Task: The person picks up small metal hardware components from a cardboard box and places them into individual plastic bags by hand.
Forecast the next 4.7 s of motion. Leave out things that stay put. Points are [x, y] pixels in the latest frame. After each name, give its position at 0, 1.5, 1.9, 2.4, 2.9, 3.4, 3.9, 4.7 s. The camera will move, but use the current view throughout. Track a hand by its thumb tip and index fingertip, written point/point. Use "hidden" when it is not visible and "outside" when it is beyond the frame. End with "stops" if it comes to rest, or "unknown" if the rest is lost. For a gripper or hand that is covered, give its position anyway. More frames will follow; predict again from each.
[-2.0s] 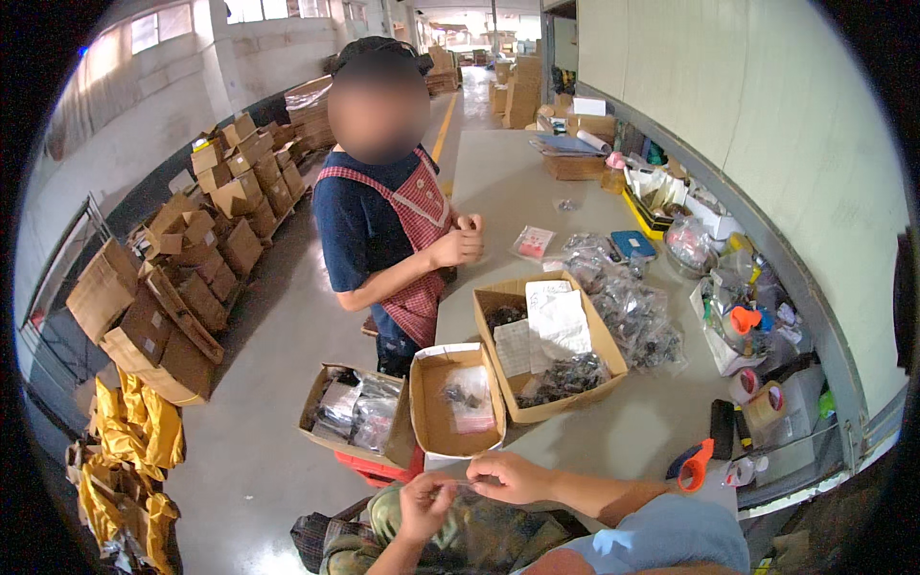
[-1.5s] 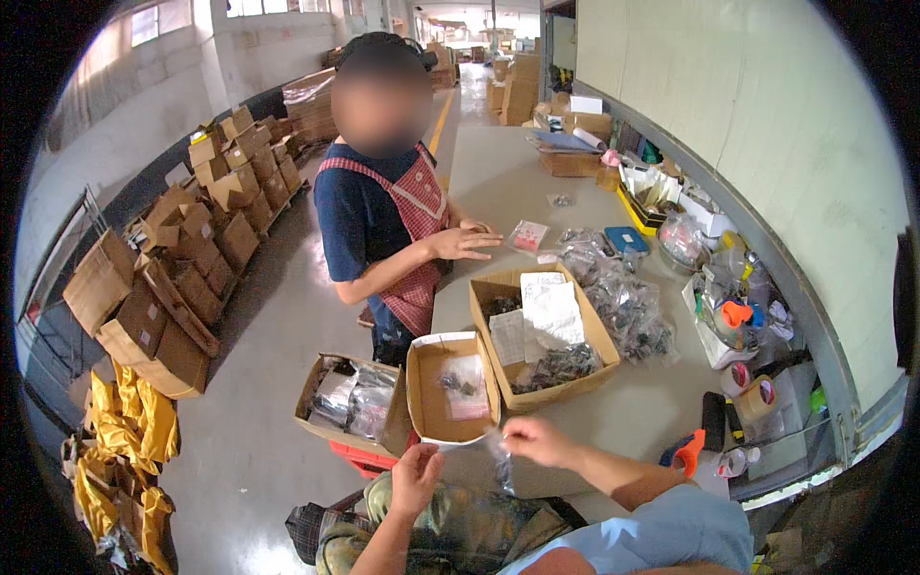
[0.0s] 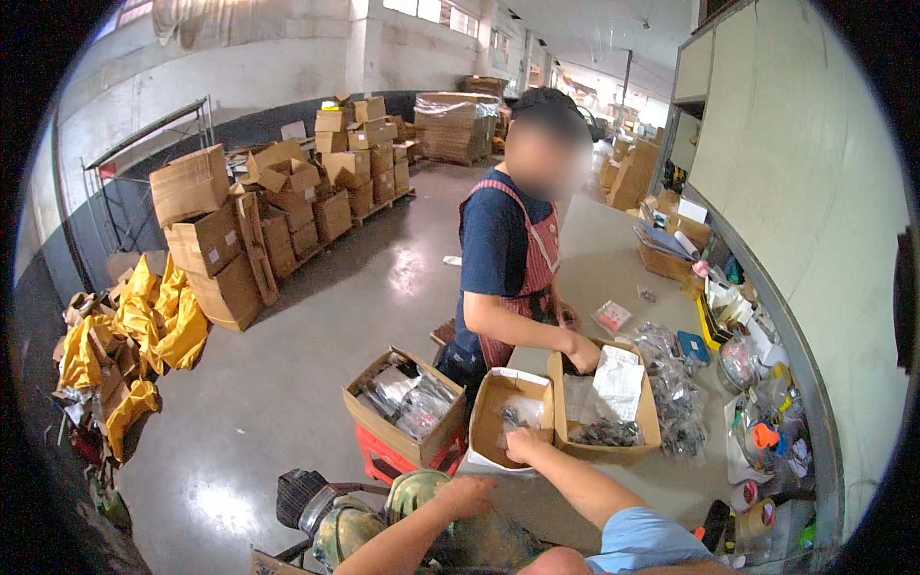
small clear zip bag: hidden [512, 443] [500, 444] [483, 455] [482, 463] [492, 484] stops
left hand: [492, 503]/[494, 485] [482, 478]/[480, 462] [493, 448]/[488, 430] [479, 457]/[470, 458] [486, 471]/[479, 462] [491, 495]/[495, 465] [492, 492]/[493, 462] [502, 498]/[501, 454]
right hand: [510, 451]/[515, 445] [511, 442]/[512, 436] [510, 439]/[506, 432] [498, 451]/[502, 442] [486, 480]/[488, 466] [509, 487]/[502, 480] [580, 430]/[577, 429] [575, 365]/[575, 369]

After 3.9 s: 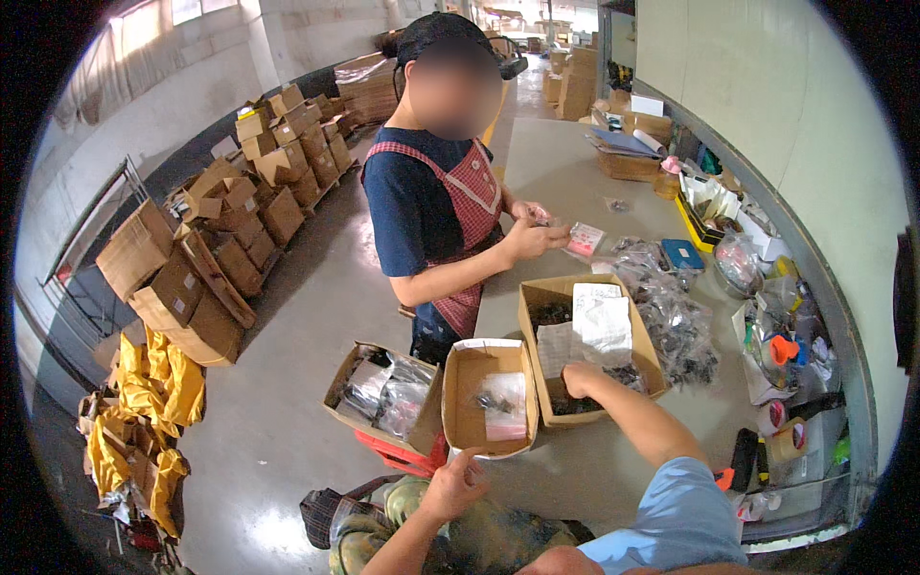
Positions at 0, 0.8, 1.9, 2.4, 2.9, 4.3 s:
small clear zip bag: [473, 479] [477, 478] [477, 495] [481, 512] [476, 463] [480, 472]
small metal hardware pieces: hidden [549, 305] [475, 471] [480, 500] hidden hidden
left hand: [485, 485]/[479, 452] [499, 488]/[487, 439] [490, 482]/[498, 442] [479, 486]/[498, 438] [470, 464]/[473, 455] [475, 467]/[471, 465]
right hand: [577, 382]/[574, 381] [551, 315]/[552, 319] [488, 465]/[485, 460] [486, 502]/[481, 487] [480, 467]/[482, 459] [485, 473]/[486, 464]

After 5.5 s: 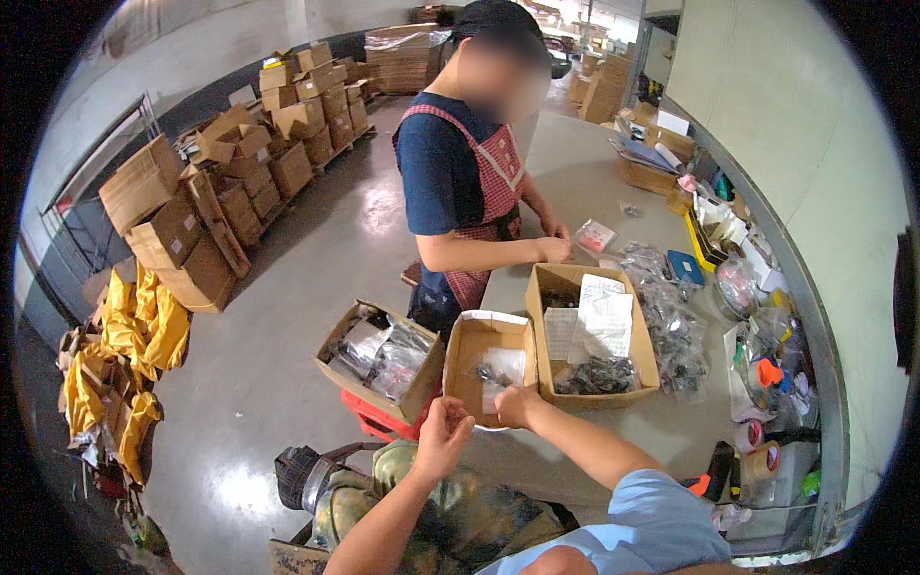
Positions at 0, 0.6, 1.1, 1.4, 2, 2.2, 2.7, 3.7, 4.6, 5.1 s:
small clear zip bag: hidden [499, 396] [493, 395] [459, 398] [466, 409] [468, 413] [474, 422] [487, 459] [475, 442] [474, 434]
left hand: [470, 419]/[459, 406] [470, 413]/[461, 405] [465, 415]/[456, 404] [475, 420]/[471, 406] [462, 417]/[449, 418] [452, 414]/[448, 407] [471, 426]/[467, 415] [495, 461]/[495, 417] [489, 453]/[473, 407] [487, 442]/[474, 397]
right hand: [506, 406]/[505, 406] [502, 394]/[507, 387] [498, 383]/[496, 376] [486, 418]/[480, 403] [412, 343]/[402, 304] [429, 432]/[412, 406] [476, 433]/[477, 415] [488, 496]/[488, 471] [576, 368]/[573, 368] [550, 301]/[552, 303]

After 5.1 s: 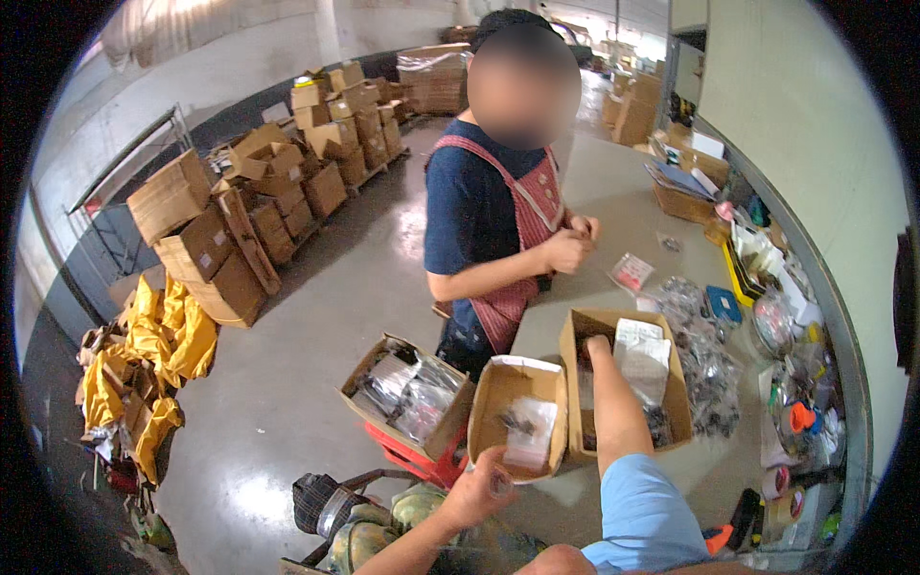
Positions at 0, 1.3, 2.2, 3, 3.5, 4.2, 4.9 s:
small clear zip bag: [497, 486] [481, 503] [488, 529] [493, 533] [495, 541] [513, 502] [504, 502]
small metal hardware pieces: hidden [490, 488] [493, 509] [501, 519] [506, 515] [513, 510] [504, 508]
left hand: [510, 494]/[500, 449] [508, 502]/[503, 449] [512, 529]/[523, 483] [515, 539]/[520, 465] [510, 540]/[514, 462] [511, 488]/[517, 485] [507, 490]/[507, 488]
right hand: [585, 337]/[587, 340] [504, 485]/[502, 479] [499, 512]/[485, 507] [508, 518]/[510, 509] [511, 543]/[500, 530] [521, 499]/[523, 494] [515, 507]/[519, 499]

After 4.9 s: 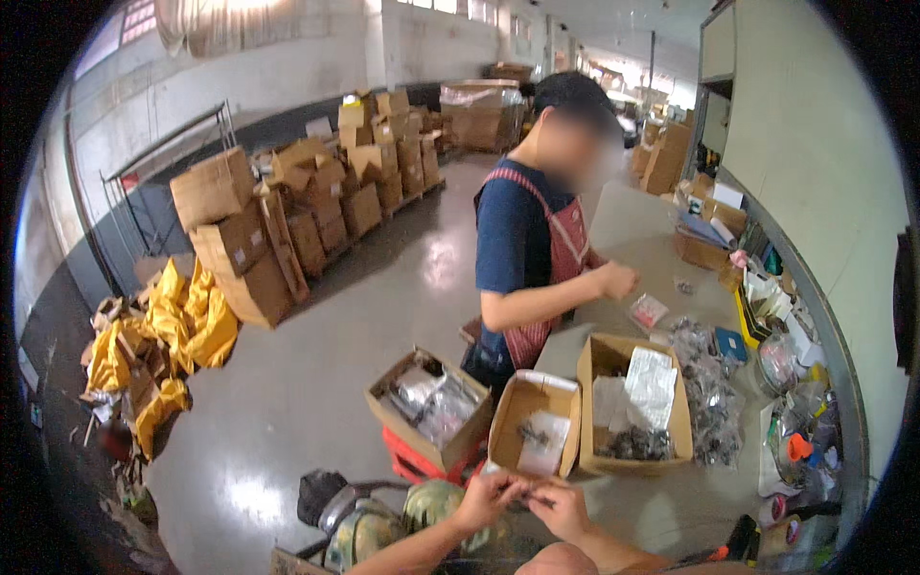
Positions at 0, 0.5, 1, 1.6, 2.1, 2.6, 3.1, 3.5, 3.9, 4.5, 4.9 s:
small clear zip bag: [519, 497] [528, 487] [533, 485] [525, 493] [641, 459] hidden hidden hidden hidden hidden hidden
small clear zip bag: hidden hidden hidden hidden hidden hidden [535, 452] [538, 455] [534, 458] [515, 451] [531, 469]
small metal hardware pieces: [517, 503] hidden hidden [520, 499] [632, 474] hidden hidden hidden hidden hidden hidden
left hand: [523, 485]/[523, 485] [525, 485]/[525, 483] [528, 489]/[527, 482] [510, 476]/[508, 477] [513, 482]/[509, 478] [510, 489]/[506, 478] [517, 485]/[512, 473] [511, 478]/[505, 469] [512, 478]/[506, 466] [519, 473]/[516, 468] [520, 470]/[517, 467]
right hand: [528, 503]/[532, 497] [535, 494]/[538, 489] [535, 495]/[540, 485] [542, 503]/[548, 500] [667, 438]/[668, 444] [544, 461]/[543, 457] [542, 447]/[545, 446] [540, 449]/[546, 452] [538, 442]/[546, 442] [526, 465]/[530, 461] [541, 479]/[537, 455]

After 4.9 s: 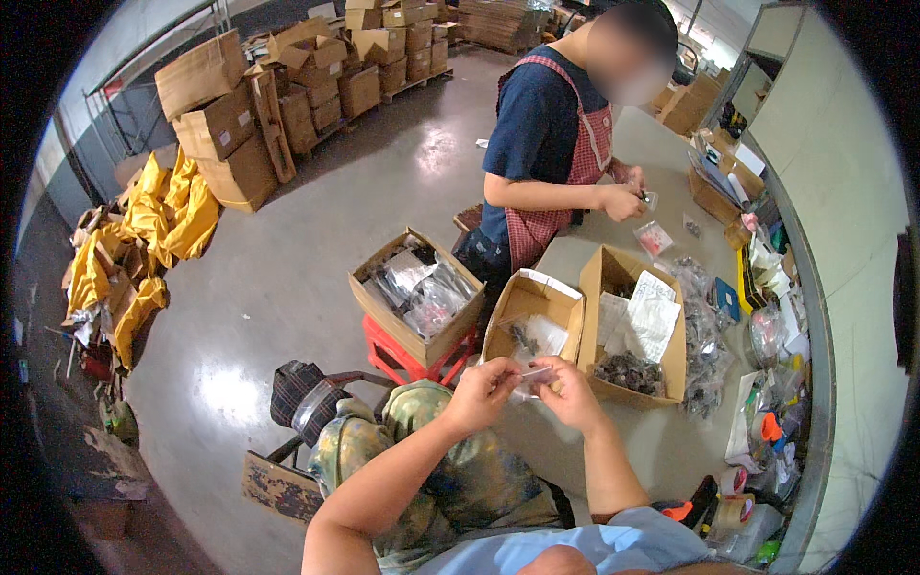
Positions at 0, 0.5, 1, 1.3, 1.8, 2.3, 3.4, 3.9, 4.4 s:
small clear zip bag: [528, 379] [524, 370] [524, 393] [526, 422] [517, 403] [516, 398] [516, 404] [506, 445] [508, 450]
small metal hardware pieces: hidden hidden hidden hidden hidden [613, 345] [549, 364] [521, 422] [522, 424]
left hand: [518, 379]/[514, 376] [521, 378]/[510, 374] [519, 401]/[528, 361] [524, 432]/[537, 399] [530, 421]/[530, 377] [530, 415]/[529, 374] [532, 419]/[531, 378] [523, 445]/[536, 403] [523, 445]/[539, 405]
right hand: [536, 391]/[534, 364] [543, 377]/[543, 358] [522, 430]/[521, 406] [515, 463]/[520, 442] [602, 376]/[601, 375] [611, 319]/[611, 326] [543, 378]/[545, 363] [523, 401]/[518, 398] [534, 418]/[513, 409]

